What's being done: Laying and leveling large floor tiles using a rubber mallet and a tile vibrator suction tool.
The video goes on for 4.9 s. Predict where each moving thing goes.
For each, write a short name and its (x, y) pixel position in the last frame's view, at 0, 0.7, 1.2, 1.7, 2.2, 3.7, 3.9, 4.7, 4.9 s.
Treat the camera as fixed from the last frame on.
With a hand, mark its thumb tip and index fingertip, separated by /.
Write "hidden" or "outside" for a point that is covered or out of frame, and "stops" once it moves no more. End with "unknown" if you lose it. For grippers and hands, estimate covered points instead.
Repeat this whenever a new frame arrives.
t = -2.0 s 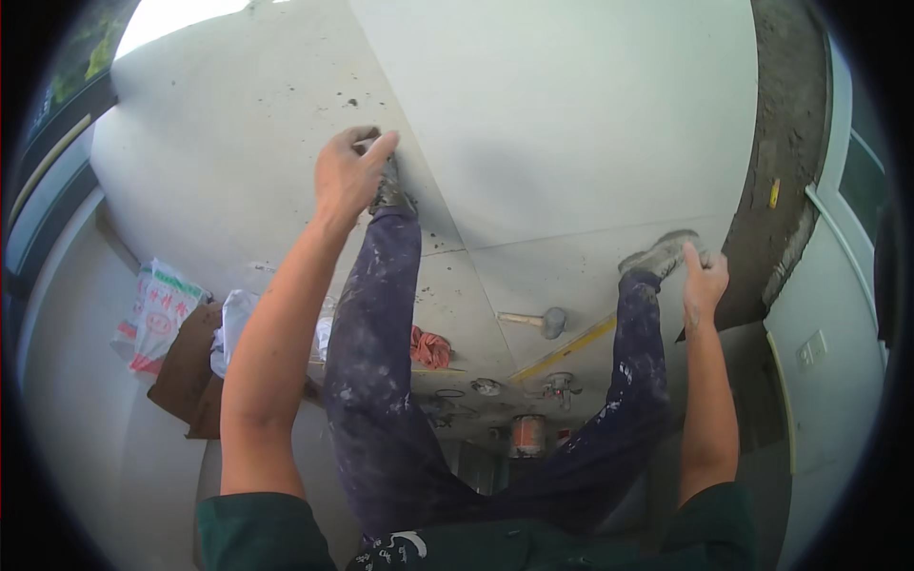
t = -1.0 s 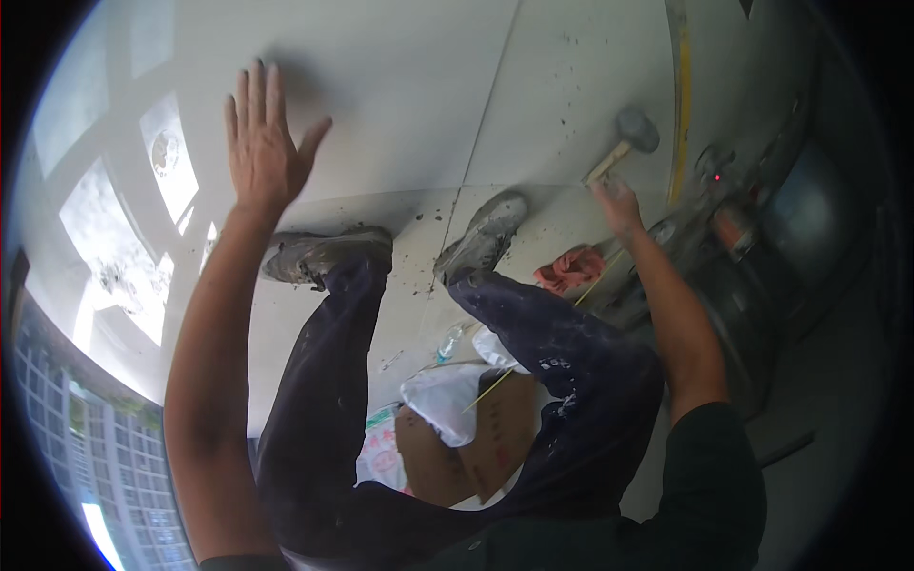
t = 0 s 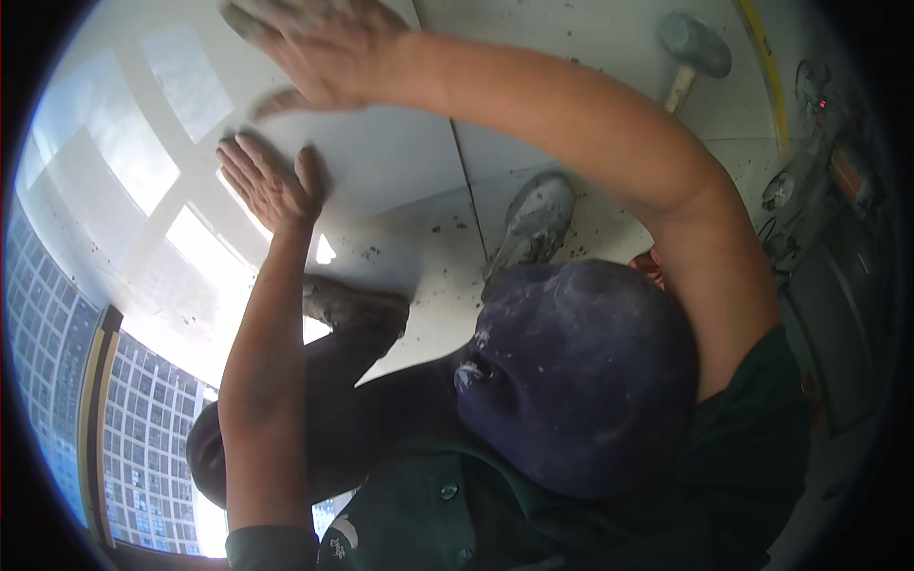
rubber mallet with wooden handle: (690, 59) (693, 57) hidden hidden (82, 232) (243, 108) (251, 30) hidden hidden
left hand: (309, 145)/(238, 131) (345, 153)/(288, 122) (379, 210)/(338, 150) (407, 194)/(370, 128) (408, 201)/(370, 137) (404, 203)/(368, 136) (397, 201)/(358, 136) (218, 134)/(161, 76) (218, 129)/(164, 68)
right hand: (270, 116)/(242, 23) (658, 97)/(675, 103) unknown

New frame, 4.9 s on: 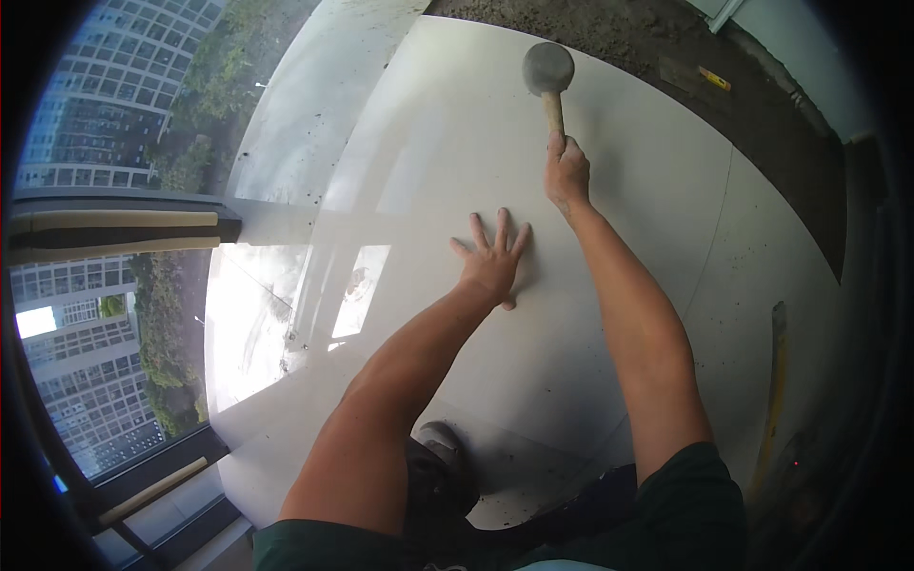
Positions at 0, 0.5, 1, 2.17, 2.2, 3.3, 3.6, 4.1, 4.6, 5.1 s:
rubber mallet with wooden handle: (550, 83) (440, 64) (393, 106) (579, 102) (585, 98) (665, 214) (626, 304) (590, 388) (571, 391) (634, 245)
left hand: (507, 308)/(524, 227) (507, 307)/(524, 229) (514, 305)/(521, 234) (496, 312)/(513, 230) (487, 313)/(502, 230) (486, 296)/(514, 217) (482, 289)/(514, 218) (459, 371)/(492, 301) (458, 376)/(489, 304) unknown
right hand: (558, 122)/(551, 140) (453, 97)/(459, 118) (420, 141)/(432, 164) (588, 148)/(576, 175) (583, 148)/(572, 176) (682, 260)/(668, 279) (646, 349)/(646, 359) (611, 426)/(616, 426) (594, 430)/(599, 429) (636, 295)/(628, 314)

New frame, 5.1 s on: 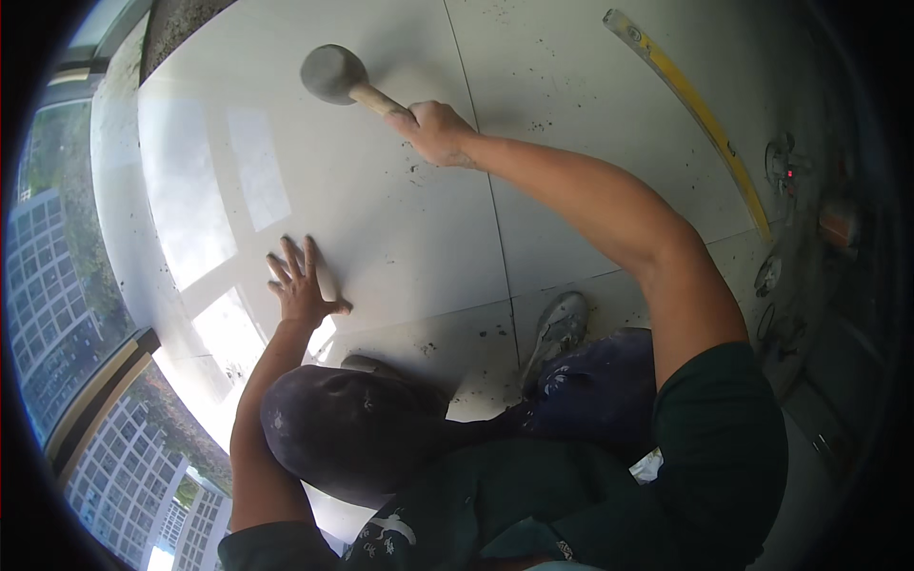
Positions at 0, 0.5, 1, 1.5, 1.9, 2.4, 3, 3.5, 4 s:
rubber mallet with wooden handle: (347, 83) outside (180, 121) (181, 241) (189, 278) (200, 288) (279, 225) (347, 250) (374, 242)
right hand: (386, 118)/(413, 139) outside/(390, 12) (224, 132)/(247, 147) (214, 242)/(240, 245) (223, 281)/(249, 277) (237, 298)/(261, 288) (308, 257)/(338, 267) (382, 304)/(397, 315) (410, 289)/(426, 302)

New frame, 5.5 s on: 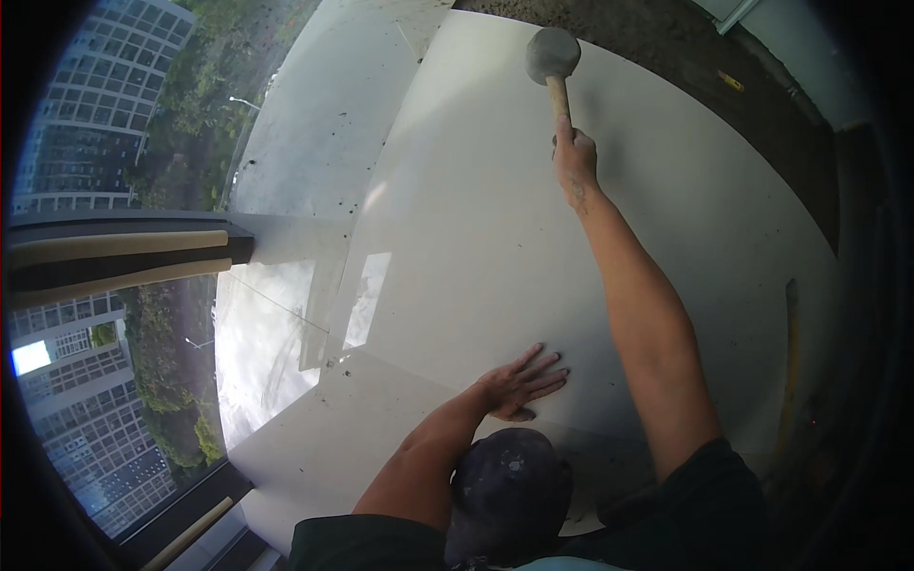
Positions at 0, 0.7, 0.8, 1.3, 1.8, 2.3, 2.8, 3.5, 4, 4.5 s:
rubber mallet with wooden handle: (556, 69) (735, 353) (738, 388) (733, 446) stops
tile vibrator suction tool: (810, 418) (810, 418) (810, 418) (810, 418) (801, 405) (814, 412) (789, 429) (603, 325) (598, 307) (603, 291)
left hand: (533, 417)/(564, 378) (516, 400)/(544, 364) (505, 388)/(532, 354) (797, 431)/(796, 427) (771, 551)/(770, 544) (742, 424)/(771, 387) (622, 455)/(654, 430) (562, 335)/(550, 313) (590, 282)/(575, 258) (531, 403)/(527, 350)
right hand: (556, 114)/(553, 145) (722, 386)/(724, 393) (725, 418)/(727, 424) (748, 473)/(758, 471) (783, 428)/(783, 436) (792, 425)/(793, 425) (766, 470)/(766, 467) (648, 370)/(657, 356) (628, 360)/(639, 359) (635, 329)/(633, 342)

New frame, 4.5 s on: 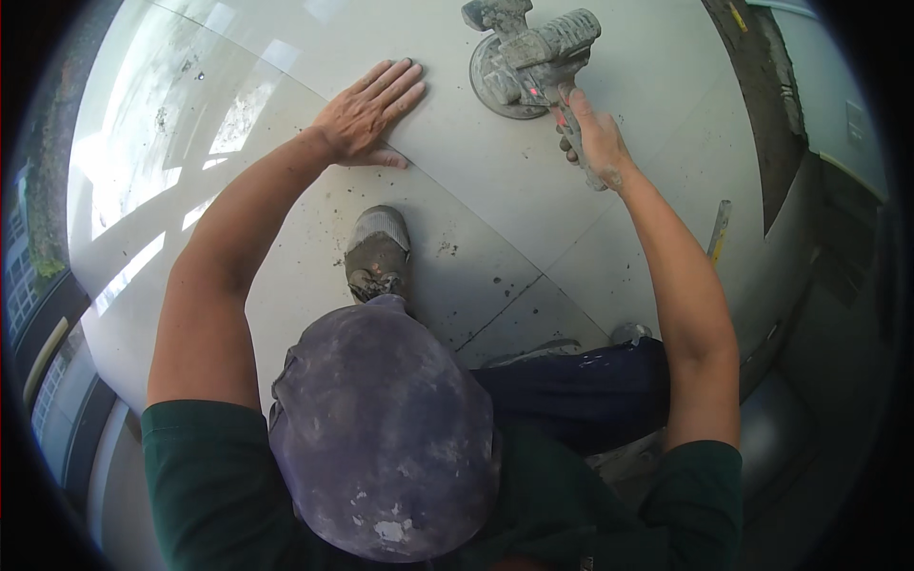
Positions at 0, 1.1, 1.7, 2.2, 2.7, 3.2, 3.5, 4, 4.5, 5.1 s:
tile vibrator suction tool: (536, 63) (507, 108) (511, 100) (513, 102) (536, 76) (545, 75) (543, 78) (532, 72) (525, 66) (538, 60)
right hand: (573, 94)/(557, 130) (561, 91)/(572, 142) (558, 96)/(577, 146) (559, 102)/(580, 151) (567, 105)/(569, 156) (575, 103)/(567, 146) (575, 106)/(567, 145) (566, 105)/(562, 151) (543, 100)/(540, 144) (550, 95)/(548, 150)

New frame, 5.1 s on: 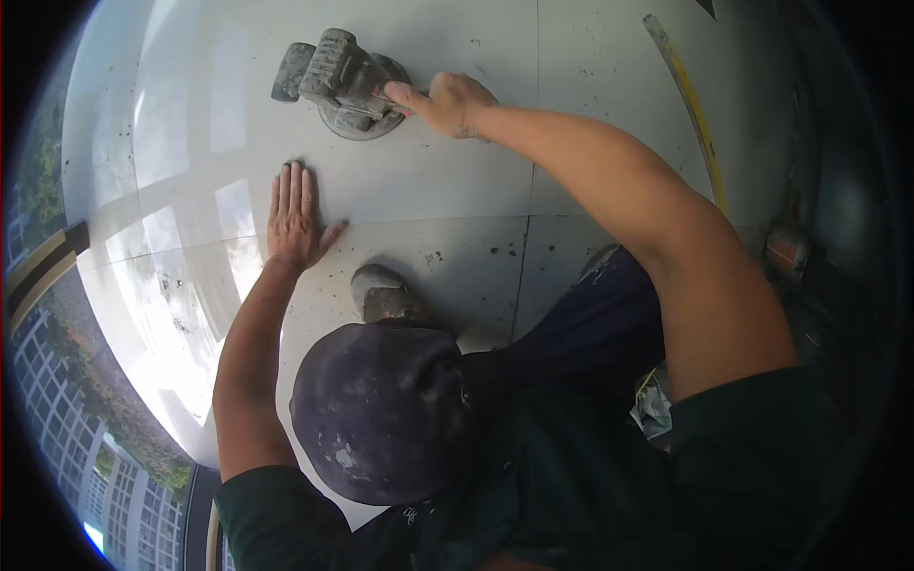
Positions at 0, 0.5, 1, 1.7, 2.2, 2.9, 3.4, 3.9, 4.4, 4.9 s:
tile vibrator suction tool: (350, 86) (356, 87) (359, 87) (367, 90) outside outside outside stops
right hand: (384, 98)/(436, 128) (386, 101)/(426, 129) (391, 103)/(451, 131) (428, 138)/(448, 126) outside outside outside outside outside outside

